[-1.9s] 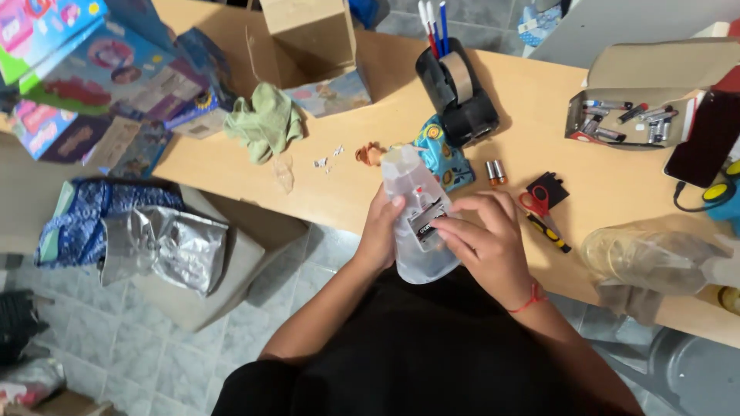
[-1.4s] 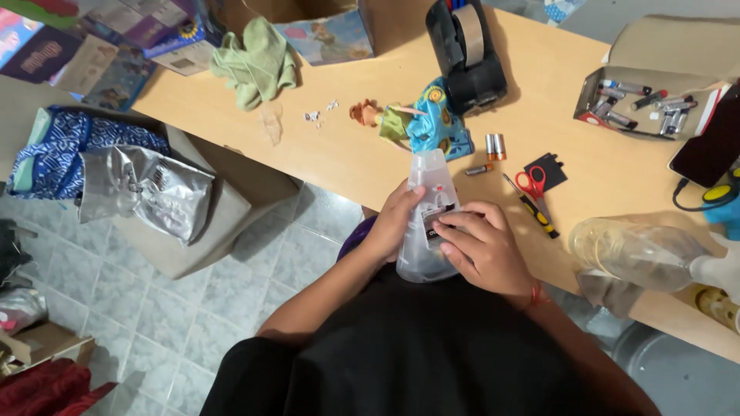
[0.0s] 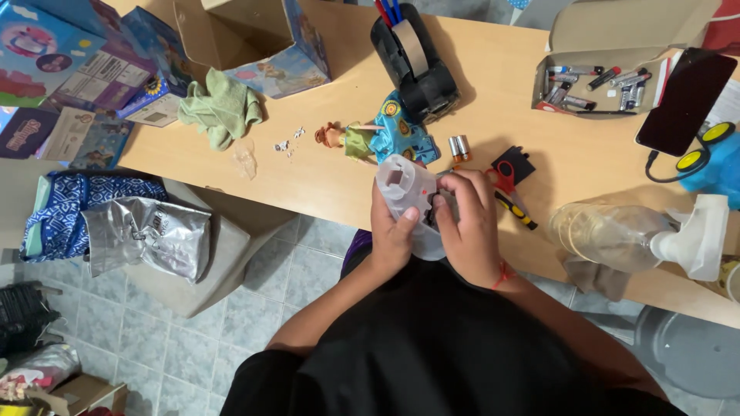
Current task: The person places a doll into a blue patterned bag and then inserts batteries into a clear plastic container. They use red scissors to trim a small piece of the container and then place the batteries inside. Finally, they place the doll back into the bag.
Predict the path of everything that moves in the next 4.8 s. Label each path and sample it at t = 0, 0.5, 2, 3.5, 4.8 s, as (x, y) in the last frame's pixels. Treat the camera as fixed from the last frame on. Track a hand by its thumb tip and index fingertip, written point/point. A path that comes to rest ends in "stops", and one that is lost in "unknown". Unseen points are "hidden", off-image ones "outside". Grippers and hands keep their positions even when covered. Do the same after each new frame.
clear plastic cone-shaped container: (412, 206) (412, 207) (400, 222) (421, 218) (444, 222)
red-handled scissors: (505, 181) (505, 181) (529, 200) (535, 205) (469, 305)
black battery: (431, 215) (430, 219) (409, 226) (436, 225) (445, 251)
left hand: (418, 209)/(397, 160) (413, 207)/(398, 157) (366, 208)/(373, 171) (382, 202)/(404, 157) (421, 195)/(472, 183)
right hand: (439, 193)/(438, 185) (437, 199)/(450, 199) (511, 200)/(519, 195) (534, 205)/(514, 202) (465, 268)/(453, 261)

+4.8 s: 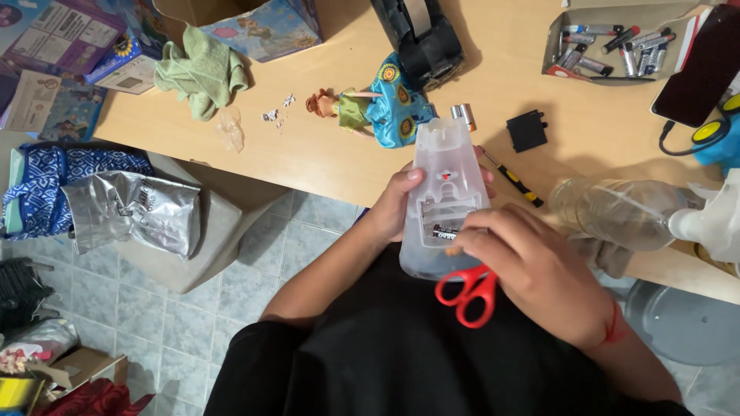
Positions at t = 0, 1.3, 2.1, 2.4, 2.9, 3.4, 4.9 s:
clear plastic cone-shaped container: (446, 201) (393, 226) (331, 211) (304, 202) (280, 193) (275, 193) (274, 194)
red-handled scissors: (472, 289) (649, 84) (378, 196) (340, 192) (306, 187) (296, 192) (302, 196)
black battery: (447, 232) (624, 51) hidden hidden hidden hidden hidden
left hand: (422, 172)/(477, 158) (374, 169)/(432, 194) (311, 200)/(348, 170) (298, 183)/(300, 178) (269, 170)/(313, 148) (270, 182)/(301, 165) (272, 181)/(296, 166)
right hand: (469, 251)/(456, 244) (613, 69)/(631, 57) (338, 203)/(382, 141) (305, 191)/(353, 133) (271, 187)/(330, 133) (262, 191)/(321, 136) (263, 195)/(324, 141)

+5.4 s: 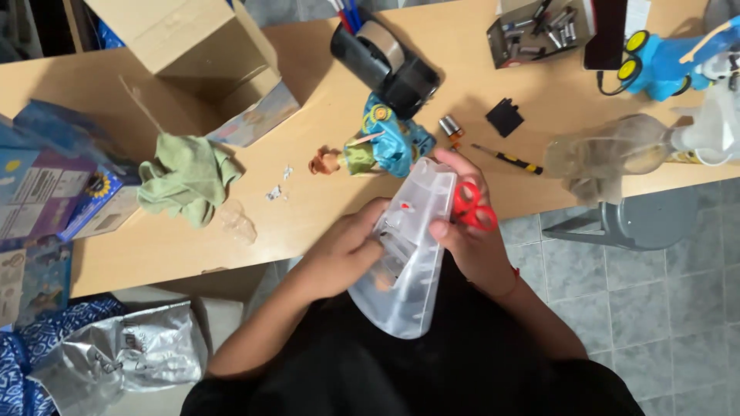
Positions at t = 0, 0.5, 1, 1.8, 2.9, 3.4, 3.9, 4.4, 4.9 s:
clear plastic cone-shaped container: (405, 248) (395, 223) (442, 218) (437, 219) (411, 218) (376, 214) (352, 206) (346, 197) (344, 197)
red-handled scissors: (472, 206) (544, 96) (541, 102) stops
silver and orange battery: (447, 129) (447, 129) (447, 129) (447, 129) (468, 154) (428, 188) (390, 199) (402, 195) (389, 215)
silver and orange battery: (454, 126) (454, 126) (454, 126) (454, 126) (475, 158) (435, 190) (400, 205) (410, 185) (400, 216)
left hand: (381, 246)/(402, 204) (386, 225)/(377, 200) (434, 212)/(418, 194) (425, 213)/(408, 199) (401, 213)/(394, 194) (359, 212)/(360, 191) (335, 203)/(336, 180) (327, 194)/(328, 168) (323, 195)/(322, 165)
right hand: (433, 226)/(446, 153) (523, 112)/(542, 89) (505, 121)/(509, 109) (507, 110)/(499, 104) (480, 150)/(464, 120) (442, 174)/(429, 163) (424, 180)/(380, 153) (407, 194)/(392, 172) (369, 223)/(371, 208)

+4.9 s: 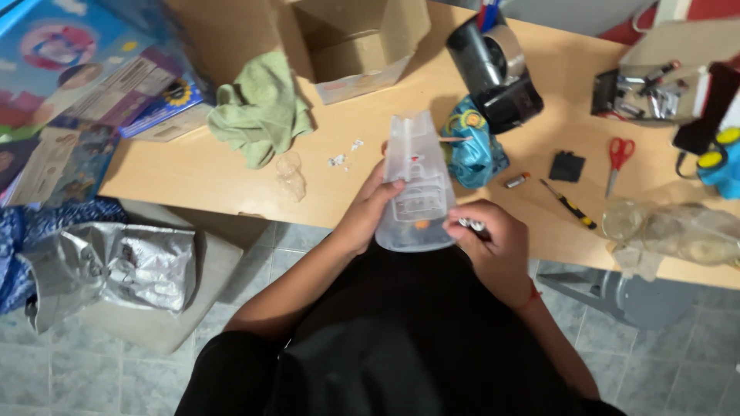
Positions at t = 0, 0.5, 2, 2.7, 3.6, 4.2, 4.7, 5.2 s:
clear plastic cone-shaped container: (416, 188) (400, 189) (416, 189) (412, 190) (421, 190) (419, 190) (419, 186) (413, 179)
silver and orange battery: (516, 180) (512, 182) (441, 200) (426, 193) (424, 182) (421, 190) (421, 179) (423, 181)
silver and orange battery: (466, 223) hidden hidden hidden hidden hidden (470, 200) (424, 196)
silver and orange battery: (478, 228) hidden (484, 226) hidden (477, 215) (487, 213) (496, 210) (446, 235)
left hand: (401, 180)/(402, 148) (384, 184)/(382, 155) (399, 192)/(405, 161) (399, 196)/(393, 159) (394, 182)/(400, 158) (396, 190)/(401, 162) (392, 180)/(399, 157) (400, 187)/(397, 157)
right hand: (444, 224)/(450, 210) (513, 185)/(509, 173) (436, 204)/(458, 201) (434, 200)/(440, 180) (472, 202)/(457, 185) (468, 210)/(439, 183) (480, 200)/(476, 186) (410, 223)/(419, 196)

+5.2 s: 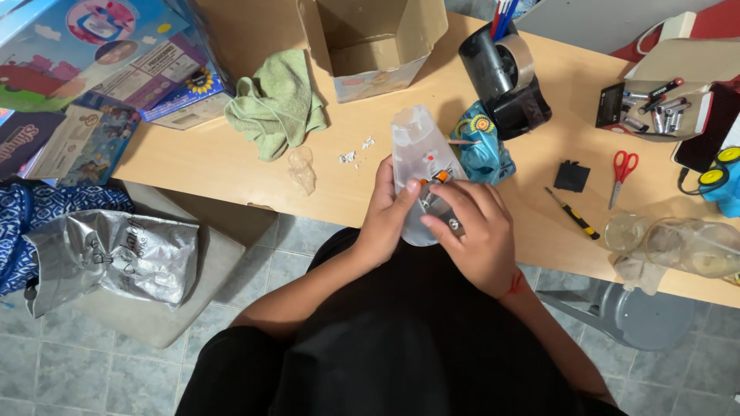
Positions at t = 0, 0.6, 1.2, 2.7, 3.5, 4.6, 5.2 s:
clear plastic cone-shaped container: (423, 173) (427, 177) (421, 178) (429, 188) (440, 222) (455, 224) (503, 242)
silver and orange battery: (432, 177) (439, 180) (416, 173) (422, 181) (439, 218) (453, 227) (500, 242)
silver and orange battery: (435, 186) (440, 186) (420, 182) (429, 191) (442, 227) (451, 235) (494, 236)
silver and orange battery: (454, 224) (463, 218) (517, 174) (512, 206) (482, 216) hidden hidden
left hand: (411, 179)/(407, 152) (418, 190)/(410, 153) (388, 175)/(390, 150) (407, 198)/(402, 155) (427, 226)/(445, 181) (439, 253)/(434, 173) (493, 268)/(495, 192)
right hand: (420, 212)/(430, 186) (426, 203)/(441, 187) (500, 183)/(510, 156) (507, 212)/(497, 194) (453, 223)/(464, 176) (431, 239)/(464, 191) (495, 251)/(506, 204)

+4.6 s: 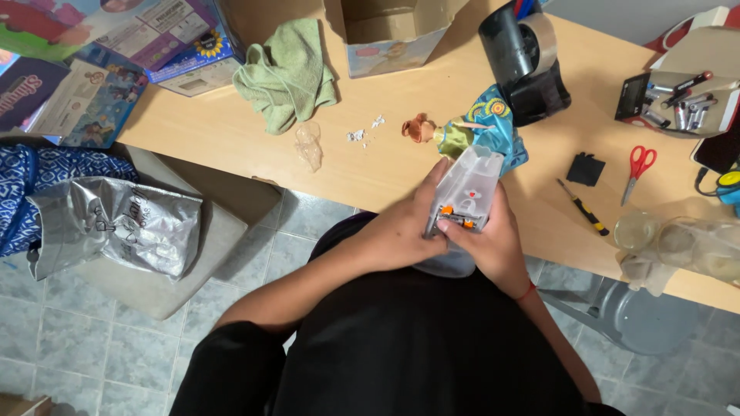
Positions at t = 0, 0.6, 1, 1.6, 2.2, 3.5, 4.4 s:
clear plastic cone-shaped container: (462, 210) (515, 233) (536, 227) (602, 219) (634, 235) (609, 269) (586, 238)
silver and orange battery: (460, 213) (507, 231) (525, 220) (591, 212) (622, 227) hidden hidden
silver and orange battery: (458, 221) (501, 225) (530, 227) (598, 214) (628, 229) hidden hidden
silver and orange battery: hidden hidden (611, 243) (635, 230) (644, 241) hidden hidden
left hand: (445, 238)/(445, 156) (499, 256)/(506, 179) (519, 232)/(501, 186) (588, 226)/(548, 184) (613, 239)/(563, 196) (589, 262)/(559, 220) (566, 246)/(559, 205)
right hand: (437, 225)/(474, 177) (501, 241)/(516, 194) (621, 241)/(621, 224) (624, 229)/(655, 217) (643, 259)/(639, 235) (609, 244)/(609, 205) (576, 236)/(585, 184)

